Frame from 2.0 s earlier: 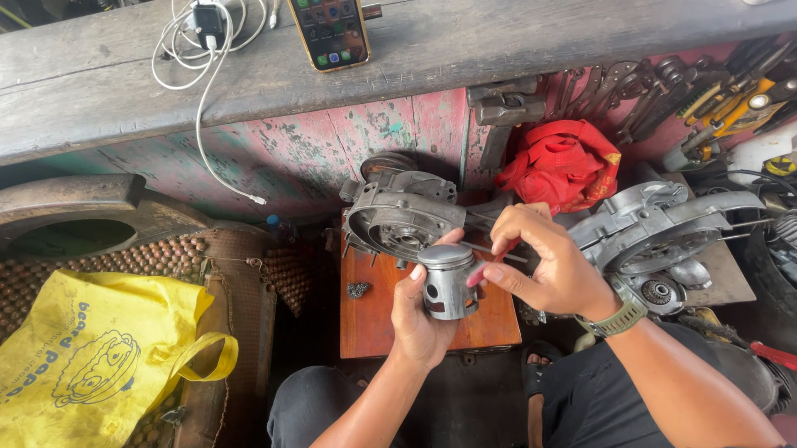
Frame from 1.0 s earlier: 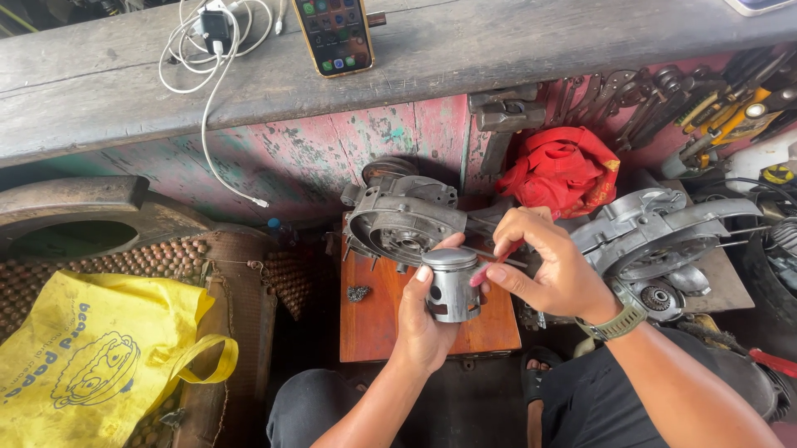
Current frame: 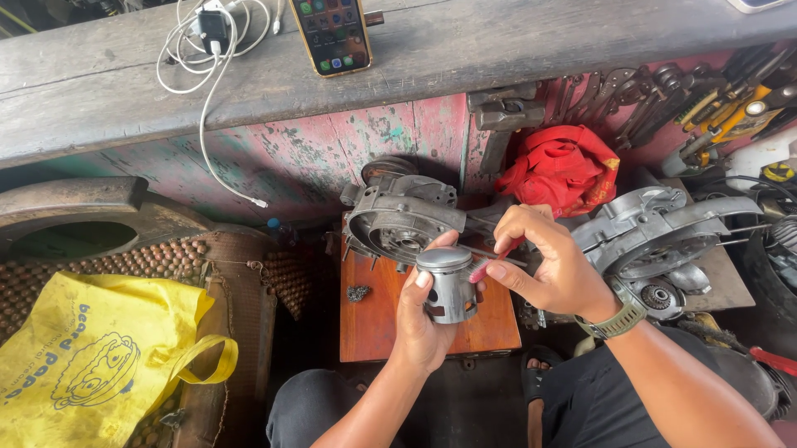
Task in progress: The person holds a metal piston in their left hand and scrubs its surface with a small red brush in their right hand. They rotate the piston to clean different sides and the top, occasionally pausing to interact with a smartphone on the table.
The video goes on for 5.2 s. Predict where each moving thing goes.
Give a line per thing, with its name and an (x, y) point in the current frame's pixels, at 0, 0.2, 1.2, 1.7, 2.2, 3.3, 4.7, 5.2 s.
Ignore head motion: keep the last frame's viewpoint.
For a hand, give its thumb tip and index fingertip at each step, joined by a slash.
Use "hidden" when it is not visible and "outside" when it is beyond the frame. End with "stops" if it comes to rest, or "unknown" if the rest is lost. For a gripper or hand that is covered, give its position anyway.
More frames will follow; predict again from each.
left hand: (428, 273)/(456, 234) (428, 275)/(454, 236) (430, 283)/(457, 239) (432, 279)/(454, 260) (432, 277)/(459, 261) (430, 280)/(443, 268) (425, 274)/(471, 263) (425, 274)/(472, 265)

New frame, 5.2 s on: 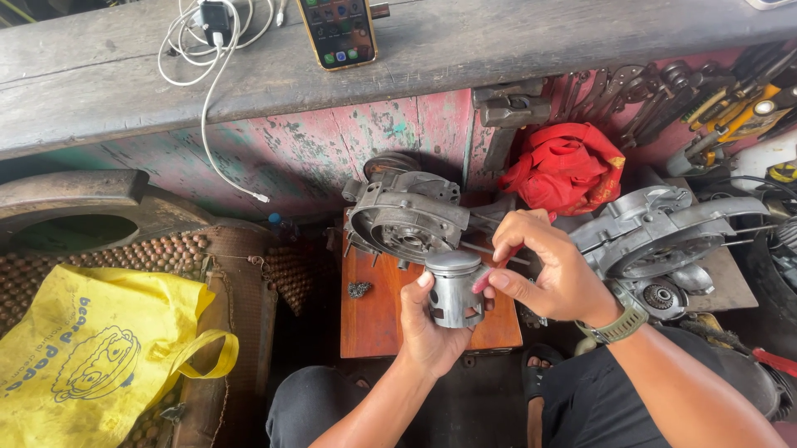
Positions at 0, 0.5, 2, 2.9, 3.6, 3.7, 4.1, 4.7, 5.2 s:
left hand: (429, 272)/(476, 264) (428, 272)/(474, 264) (425, 269)/(471, 263) (424, 270)/(470, 264) (424, 270)/(469, 264) (424, 270)/(468, 264) (424, 270)/(469, 262) (428, 274)/(455, 253) (433, 271)/(444, 256)

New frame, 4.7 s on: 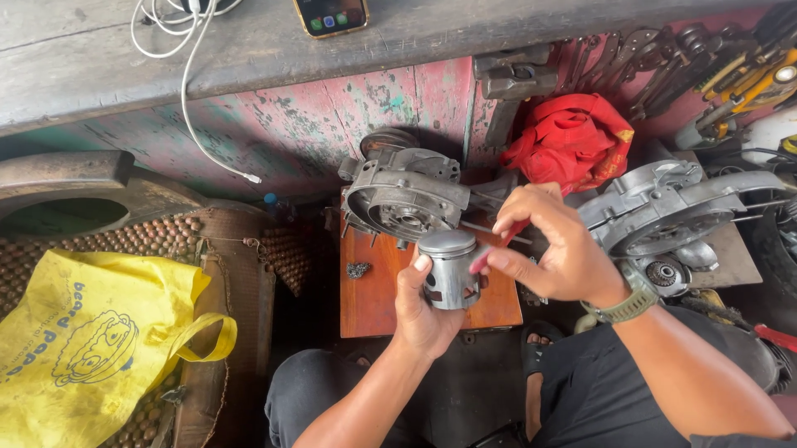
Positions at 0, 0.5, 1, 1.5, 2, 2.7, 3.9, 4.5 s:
small red brush: (507, 236) (508, 240) (521, 215) (522, 213) (517, 228) (511, 235) (511, 238) (509, 243)
left hand: (427, 259)/(454, 236) (431, 256)/(443, 239) (413, 249)/(455, 224) (400, 247)/(466, 224) (416, 242)/(451, 214) (428, 265)/(451, 216) (442, 275)/(425, 224) (439, 275)/(424, 224)
right hand: (486, 256)/(500, 233) (485, 261)/(497, 237) (535, 208)/(519, 212) (530, 221)/(479, 208) (519, 231)/(507, 231) (503, 246)/(501, 239) (502, 248)/(498, 243) (498, 251)/(495, 247)

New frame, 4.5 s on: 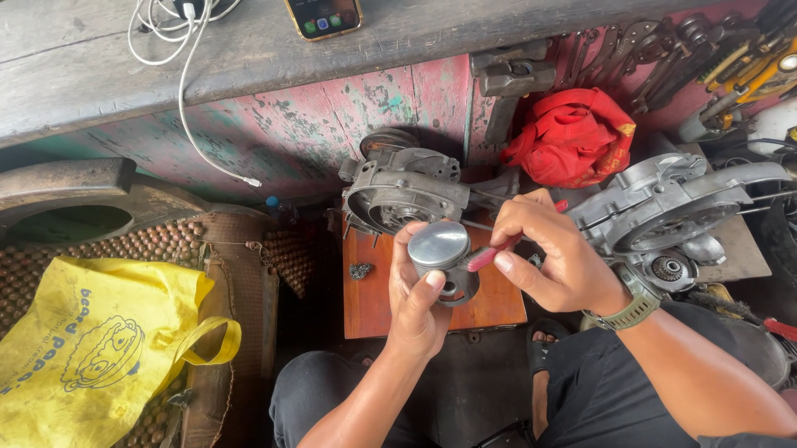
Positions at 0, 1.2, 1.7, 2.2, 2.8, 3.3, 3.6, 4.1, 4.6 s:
small red brush: (508, 241) (497, 223) (488, 217) (487, 215) (498, 201) (494, 214) (496, 210) (495, 203) (493, 203)
left hand: (438, 275)/(423, 224) (426, 268)/(444, 213) (432, 272)/(435, 216) (437, 271)/(436, 219) (436, 266)/(435, 220) (434, 264)/(434, 217) (432, 263)/(433, 217) (437, 256)/(432, 215) (441, 253)/(428, 215)
right hand: (497, 250)/(494, 246) (495, 226)/(491, 214) (487, 236)/(475, 227) (482, 249)/(469, 245) (485, 237)/(469, 235) (480, 253)/(458, 254) (482, 246)/(460, 247) (482, 237)/(464, 236) (483, 238)/(465, 234)

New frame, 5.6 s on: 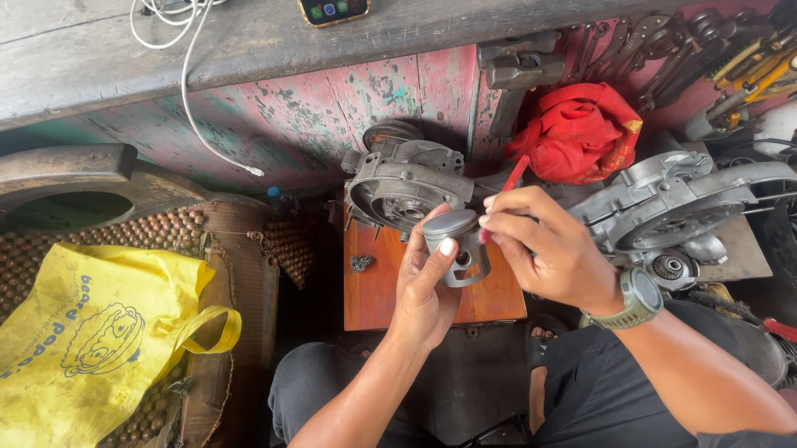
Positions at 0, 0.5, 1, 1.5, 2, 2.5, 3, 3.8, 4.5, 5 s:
silver metal piston: (457, 246) (455, 245) (457, 246) (453, 244) (459, 245) (457, 245) (458, 246) (451, 202) (471, 208) (475, 229)
small red brush: (503, 195) (502, 200) (509, 190) (500, 204) (503, 201) (498, 202) (503, 199) (495, 209) (531, 235) (531, 255)
left hand: (451, 244)/(444, 207) (448, 243)/(443, 208) (450, 243)/(444, 207) (447, 240)/(442, 207) (454, 240)/(446, 208) (450, 236)/(447, 208) (446, 234)/(451, 209) (426, 190)/(450, 161) (460, 195)/(472, 165) (470, 217)/(479, 179)
right hand: (491, 229)/(477, 225) (487, 236)/(470, 233) (490, 227)/(478, 224) (485, 236)/(470, 234) (489, 226)/(477, 226) (488, 235)/(473, 233) (493, 226)/(476, 226) (490, 211)/(489, 202) (504, 236)/(505, 219) (511, 252)/(512, 238)

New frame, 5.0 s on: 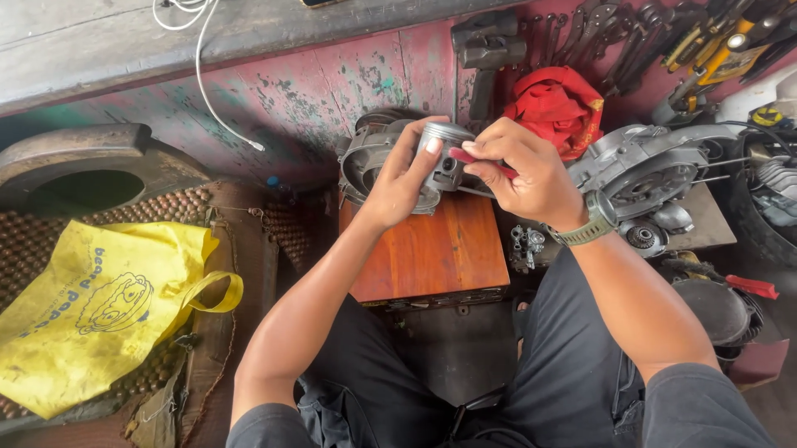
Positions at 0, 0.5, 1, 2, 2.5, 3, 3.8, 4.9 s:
small red brush: (486, 163) (466, 167) (480, 158) (494, 170) (497, 168) (495, 176) (497, 175) (496, 184)
left hand: (436, 141)/(445, 115) (413, 135)/(433, 120) (409, 138)/(437, 119) (418, 142)/(446, 124) (416, 143)/(447, 128) (416, 144)/(449, 127) (416, 146)/(455, 129) (422, 152)/(454, 127)
right hand: (469, 161)/(469, 150) (458, 169)/(455, 153) (476, 161)/(464, 146) (479, 173)/(462, 159) (478, 171)/(464, 157) (478, 175)/(462, 162) (475, 178)/(457, 167) (478, 186)/(456, 176)

